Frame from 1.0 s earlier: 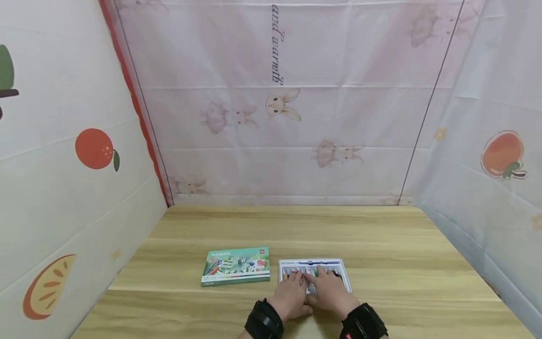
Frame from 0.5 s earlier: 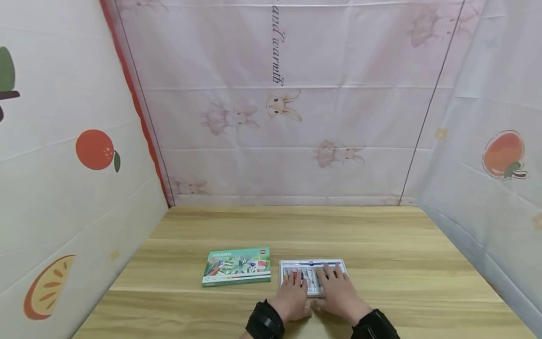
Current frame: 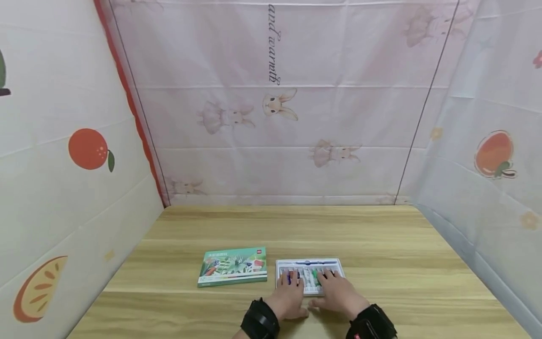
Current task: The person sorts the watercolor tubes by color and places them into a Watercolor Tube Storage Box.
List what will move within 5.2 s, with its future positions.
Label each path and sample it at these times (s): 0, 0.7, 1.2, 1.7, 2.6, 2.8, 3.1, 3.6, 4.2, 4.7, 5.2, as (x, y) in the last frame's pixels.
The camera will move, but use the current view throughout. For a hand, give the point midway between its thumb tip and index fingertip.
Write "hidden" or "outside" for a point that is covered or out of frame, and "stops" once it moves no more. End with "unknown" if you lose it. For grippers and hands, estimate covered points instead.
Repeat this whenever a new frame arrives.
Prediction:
green watercolor box sleeve: (234, 266) (234, 266) (234, 266) (234, 266) (234, 266) (237, 267) (255, 272) (259, 273) (263, 275) (271, 277) (271, 276)
white tray of watercolor tubes: (310, 277) (310, 277) (310, 277) (310, 277) (310, 277) (313, 280) (318, 275) (323, 276) stops
left hand: (303, 296) (302, 296) (302, 293) (300, 294) (233, 270) (217, 274) (232, 276) (237, 276) (240, 279) (248, 280) (248, 280)
right hand: (309, 287) (301, 286) (299, 285) (300, 285) (321, 281) (328, 280) (333, 278) (336, 277) (349, 267) (352, 269) (336, 265)

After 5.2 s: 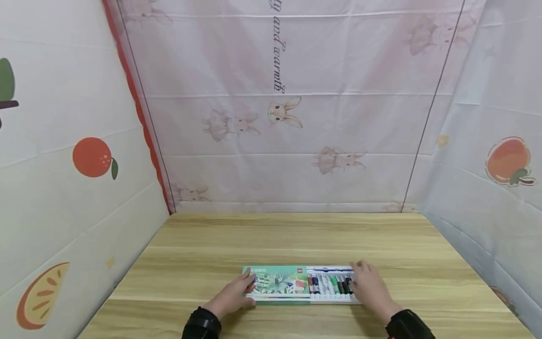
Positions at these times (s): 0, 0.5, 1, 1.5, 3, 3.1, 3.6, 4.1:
right hand: (343, 273) (307, 286) (336, 273) (359, 283) (311, 295) (311, 295) (344, 274) (363, 282)

